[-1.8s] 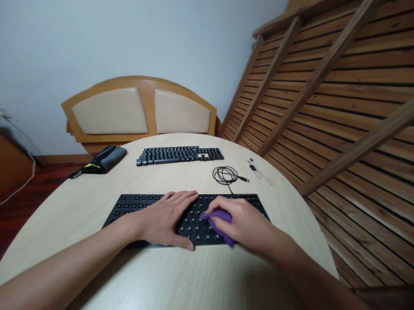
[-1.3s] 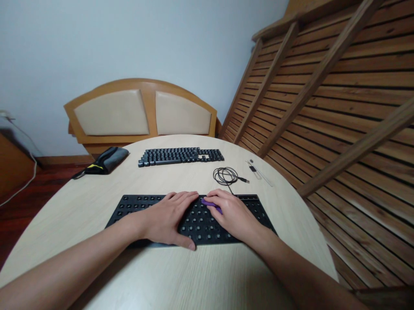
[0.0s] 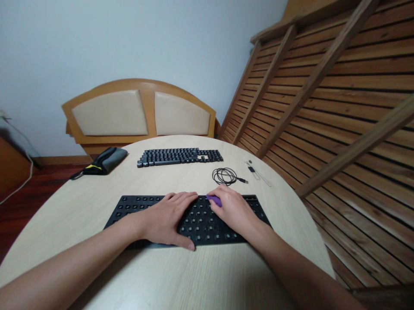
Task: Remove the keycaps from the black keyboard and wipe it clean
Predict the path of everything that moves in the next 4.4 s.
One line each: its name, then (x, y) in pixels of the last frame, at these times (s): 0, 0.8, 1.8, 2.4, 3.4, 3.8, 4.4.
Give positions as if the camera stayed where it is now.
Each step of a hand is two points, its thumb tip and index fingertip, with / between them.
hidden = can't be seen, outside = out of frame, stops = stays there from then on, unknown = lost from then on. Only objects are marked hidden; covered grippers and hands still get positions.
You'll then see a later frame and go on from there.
purple cleaning cloth: (215, 201) (212, 193) (211, 191) (213, 193) (210, 190) stops
left hand: (194, 251)/(201, 197) (194, 251)/(202, 197) (204, 206)/(203, 199) stops

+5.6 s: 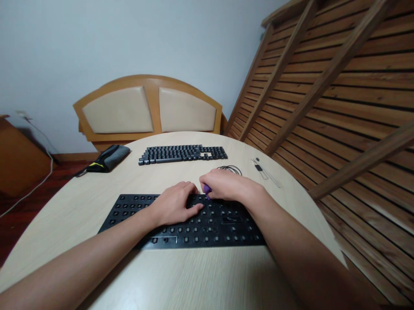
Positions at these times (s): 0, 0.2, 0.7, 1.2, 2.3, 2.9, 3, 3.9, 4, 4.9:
purple cleaning cloth: (207, 189) (211, 182) (203, 189) (207, 191) (202, 186) (205, 190) (208, 190) (215, 194) (214, 197) (213, 207)
right hand: (211, 195)/(206, 193) (215, 186)/(210, 186) (205, 195)/(200, 190) (210, 198)/(203, 199) (204, 191)/(201, 189) (207, 201)/(203, 195) (210, 199)/(206, 194) (220, 203)/(216, 198) (221, 203)/(218, 198) (214, 209)/(209, 211)

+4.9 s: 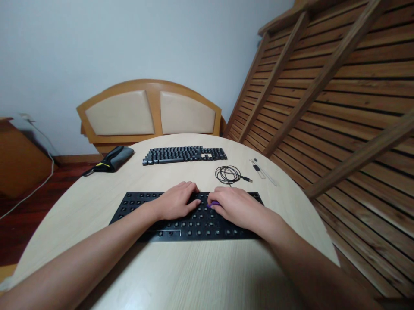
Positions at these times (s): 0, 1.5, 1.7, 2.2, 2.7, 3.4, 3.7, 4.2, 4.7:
purple cleaning cloth: (214, 203) (215, 206) (217, 203) (220, 204) (224, 215) (231, 222) (227, 219) (210, 207) (206, 208)
right hand: (215, 205)/(211, 206) (214, 207)/(207, 207) (217, 203)/(209, 203) (219, 206)/(212, 206) (226, 219)/(226, 225) (232, 228)/(231, 233) (225, 223)/(221, 227) (208, 207)/(203, 208) (209, 208)/(201, 208)

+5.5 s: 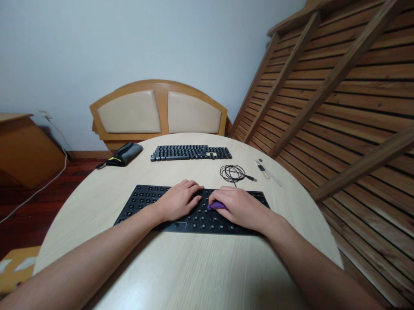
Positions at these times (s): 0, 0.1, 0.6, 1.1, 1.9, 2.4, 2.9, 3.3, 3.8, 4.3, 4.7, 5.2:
purple cleaning cloth: (217, 206) (217, 211) (218, 214) (217, 218) (235, 219) (235, 212) (227, 210) (224, 213) (223, 220) (226, 223) (225, 223) (230, 205)
right hand: (216, 207)/(211, 207) (217, 213)/(212, 212) (215, 217)/(209, 216) (217, 223)/(208, 225) (239, 226)/(233, 228) (235, 219)/(231, 219) (226, 212)/(222, 212) (219, 217)/(213, 217) (225, 226)/(212, 226) (227, 229)/(227, 236) (222, 234)/(219, 230) (222, 209)/(218, 209)

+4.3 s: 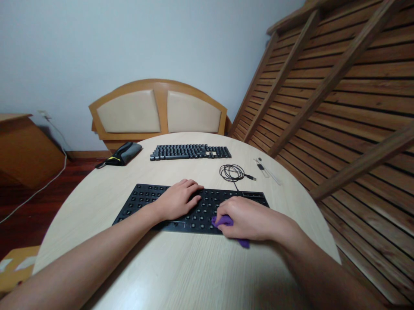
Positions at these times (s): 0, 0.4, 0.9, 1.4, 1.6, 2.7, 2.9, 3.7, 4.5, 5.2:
purple cleaning cloth: (225, 221) (224, 221) (229, 204) (222, 203) (215, 199) (204, 189) (206, 191) (217, 191) (222, 191) (213, 196)
black keyboard without keycaps: (197, 209) (197, 209) (204, 210) (206, 212) (207, 212) (206, 213) (206, 213) hidden hidden (207, 212)
right hand: (226, 228)/(226, 234) (221, 232)/(218, 229) (221, 208)/(217, 207) (217, 200)/(212, 200) (211, 191)/(204, 190) (208, 194)/(203, 192) (213, 197)/(204, 196) (220, 188)/(209, 188) (228, 188)/(222, 192) (218, 201)/(214, 203)

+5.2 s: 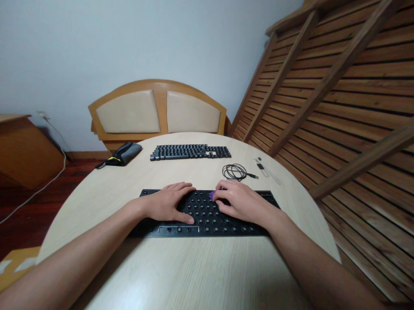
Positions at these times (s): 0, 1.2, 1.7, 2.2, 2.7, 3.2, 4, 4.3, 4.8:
purple cleaning cloth: (213, 195) (216, 193) (217, 194) (208, 197) (208, 199) (207, 202) (214, 203) (209, 202) (211, 206)
right hand: (218, 201)/(214, 203) (218, 192)/(216, 193) (220, 195)/(218, 197) (214, 199)/(209, 201) (210, 204)/(206, 204) (213, 203)/(208, 204) (214, 204)/(211, 205) (214, 208)/(210, 210) (210, 207)/(207, 208)

